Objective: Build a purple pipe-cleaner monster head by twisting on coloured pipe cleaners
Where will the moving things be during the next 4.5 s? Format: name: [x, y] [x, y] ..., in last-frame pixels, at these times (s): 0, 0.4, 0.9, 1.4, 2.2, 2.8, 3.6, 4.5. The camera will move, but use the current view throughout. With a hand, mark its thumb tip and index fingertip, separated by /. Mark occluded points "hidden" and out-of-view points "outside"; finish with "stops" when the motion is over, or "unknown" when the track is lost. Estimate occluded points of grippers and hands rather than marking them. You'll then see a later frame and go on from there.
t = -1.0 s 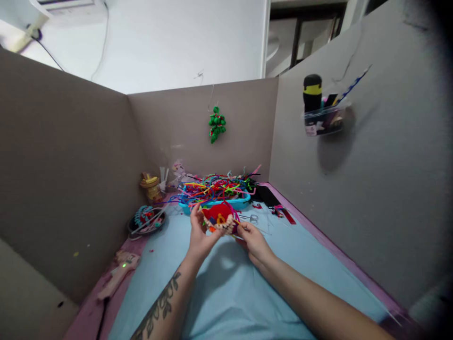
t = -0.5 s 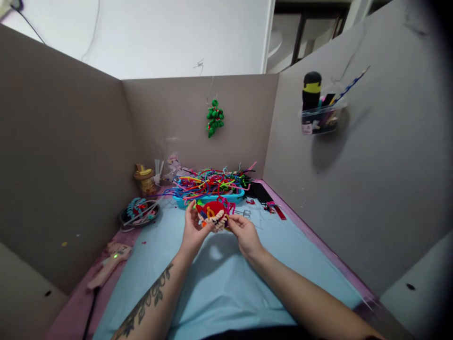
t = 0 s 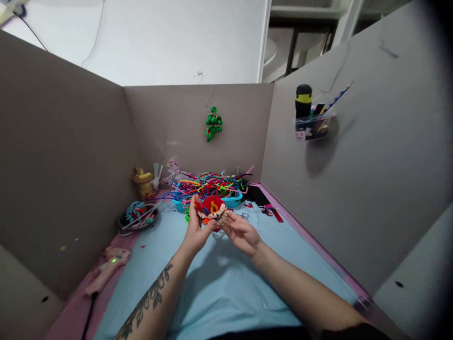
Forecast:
red and orange pipe-cleaner monster head: [212, 209] [212, 207] [216, 208] [221, 211] [213, 216] [201, 216] [194, 219] [194, 221]
purple and yellow pipe-cleaner head: [218, 220] [210, 229] [214, 229] hidden hidden [219, 215] [213, 222] [214, 226]
left hand: [214, 219]/[195, 196] [211, 205]/[201, 190] [210, 215]/[203, 196] [213, 218]/[203, 197] [201, 215]/[207, 214] [195, 216]/[199, 209] [184, 216]/[194, 217] [188, 215]/[197, 211]
right hand: [230, 227]/[223, 209] [234, 224]/[223, 211] [236, 222]/[228, 210] [231, 217]/[229, 207] [220, 225]/[217, 219] [229, 218]/[229, 215] [226, 222]/[227, 220] [225, 221]/[226, 227]

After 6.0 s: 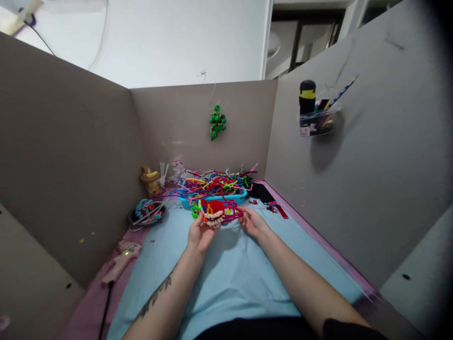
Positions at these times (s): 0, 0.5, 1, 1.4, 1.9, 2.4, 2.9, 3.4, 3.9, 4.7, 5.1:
red and orange pipe-cleaner monster head: [214, 213] [208, 212] [210, 214] [220, 215] [224, 216] [231, 217] [236, 217] [233, 216] [231, 213] [224, 217] [212, 216]
purple and yellow pipe-cleaner head: [231, 211] [229, 211] [227, 212] [228, 203] [227, 201] [227, 202] [227, 202] hidden hidden [242, 203] [235, 207]
left hand: [204, 212]/[209, 208] [201, 212]/[206, 209] [203, 212]/[207, 207] [211, 214]/[210, 205] [215, 217]/[210, 207] [220, 218]/[223, 211] [224, 222]/[223, 212] [221, 220]/[219, 212] [218, 219]/[218, 211] [228, 232]/[210, 205] [216, 218]/[202, 208]
right hand: [244, 206]/[239, 208] [238, 210]/[236, 206] [234, 215]/[232, 213] [230, 215]/[226, 216] [232, 213]/[232, 206] [238, 209]/[239, 207] [242, 207]/[240, 205] [243, 208]/[237, 204] [241, 213]/[236, 201] [229, 225]/[230, 208] [228, 231]/[221, 213]

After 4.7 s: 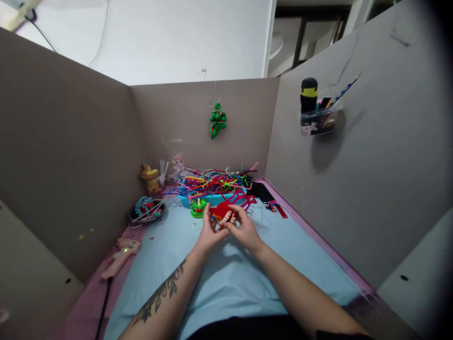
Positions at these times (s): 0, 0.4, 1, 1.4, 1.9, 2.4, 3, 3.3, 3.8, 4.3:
red and orange pipe-cleaner monster head: [222, 215] [210, 215] [177, 209] [177, 210] stops
purple and yellow pipe-cleaner head: [241, 202] [234, 205] [231, 213] [228, 216] [223, 216] [217, 214] [218, 217] [217, 216] [181, 203] [162, 204]
left hand: [227, 230]/[209, 204] [215, 216]/[201, 206] [188, 208]/[158, 202] [186, 208]/[162, 204] [222, 220]/[214, 208] [215, 215]/[209, 208] [220, 220]/[211, 207] [222, 222]/[211, 207] [184, 205]/[177, 202] [162, 207]/[160, 205]
right hand: [227, 223]/[229, 206] [227, 229]/[220, 211] [234, 216]/[236, 206] [234, 217]/[237, 204] [233, 217]/[236, 206] [229, 216]/[225, 216] [226, 219]/[227, 225] [227, 218]/[227, 221] [232, 197]/[231, 196] [206, 189]/[202, 184]

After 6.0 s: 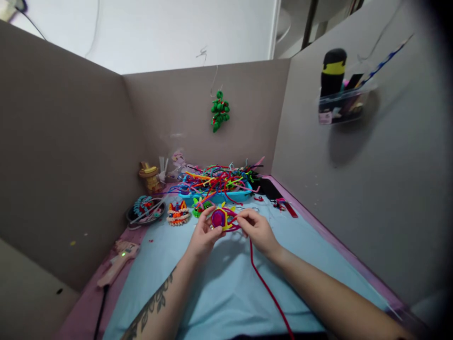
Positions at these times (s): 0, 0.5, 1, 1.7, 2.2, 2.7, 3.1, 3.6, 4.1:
long red pipe cleaner: [260, 278] [260, 284] [265, 284] [265, 287] [259, 285] [257, 287] [258, 286] [263, 282] [263, 282]
left hand: [223, 228]/[215, 208] [224, 227]/[217, 215] [226, 229]/[219, 215] [226, 228]/[218, 215] [225, 227]/[215, 214] [225, 226]/[216, 214] [228, 228]/[219, 215] [229, 228]/[222, 217] [225, 227]/[217, 214]
right hand: [237, 219]/[236, 222] [230, 227]/[228, 228] [231, 231]/[227, 230] [231, 228]/[229, 233] [227, 232]/[227, 228] [231, 228]/[227, 228] [234, 227]/[230, 228] stops

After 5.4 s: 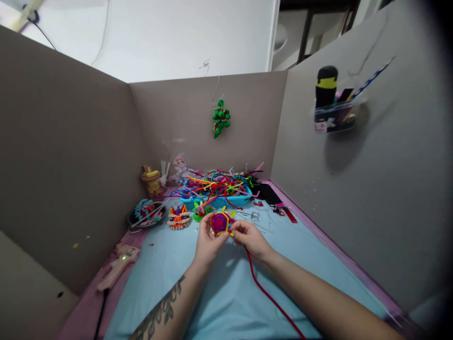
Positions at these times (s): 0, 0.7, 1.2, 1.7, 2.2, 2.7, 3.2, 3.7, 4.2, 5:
long red pipe cleaner: [261, 288] [256, 292] [257, 290] [263, 286] [265, 288] [263, 286] [264, 287] [262, 289] [228, 204] [266, 231]
left hand: [228, 233]/[214, 216] [229, 232]/[213, 216] [223, 228]/[212, 213] [225, 229]/[212, 214] [226, 230]/[214, 216] [223, 229]/[215, 214] [222, 228]/[218, 215] [225, 232]/[221, 218] [218, 225]/[206, 209] [230, 231]/[226, 222]

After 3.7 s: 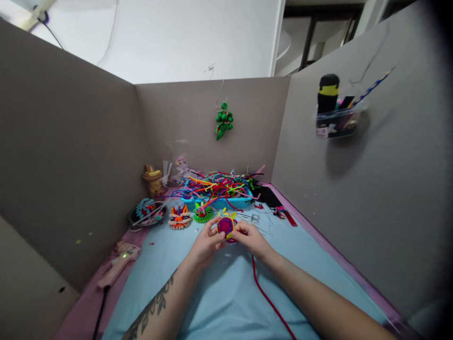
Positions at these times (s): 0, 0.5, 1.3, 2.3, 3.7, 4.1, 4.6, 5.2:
purple and yellow pipe-cleaner head: [226, 228] [215, 218] [224, 225] [224, 224] [222, 223] [226, 227] [226, 229] [229, 221]
long red pipe cleaner: [261, 290] [229, 205] [266, 233] [276, 247] [234, 236] [237, 242] stops
left hand: [226, 233]/[222, 219] [218, 226]/[207, 209] [231, 232]/[227, 223] [230, 232]/[225, 223] [229, 229]/[222, 220] [232, 233]/[227, 221] [231, 234]/[228, 220] [228, 232]/[217, 213]
right hand: [231, 232]/[236, 240] [231, 236]/[226, 233] [233, 227]/[235, 233] [234, 231]/[237, 236] [238, 229]/[234, 225] [238, 230]/[234, 230] [237, 231]/[235, 232] [238, 225]/[237, 226]

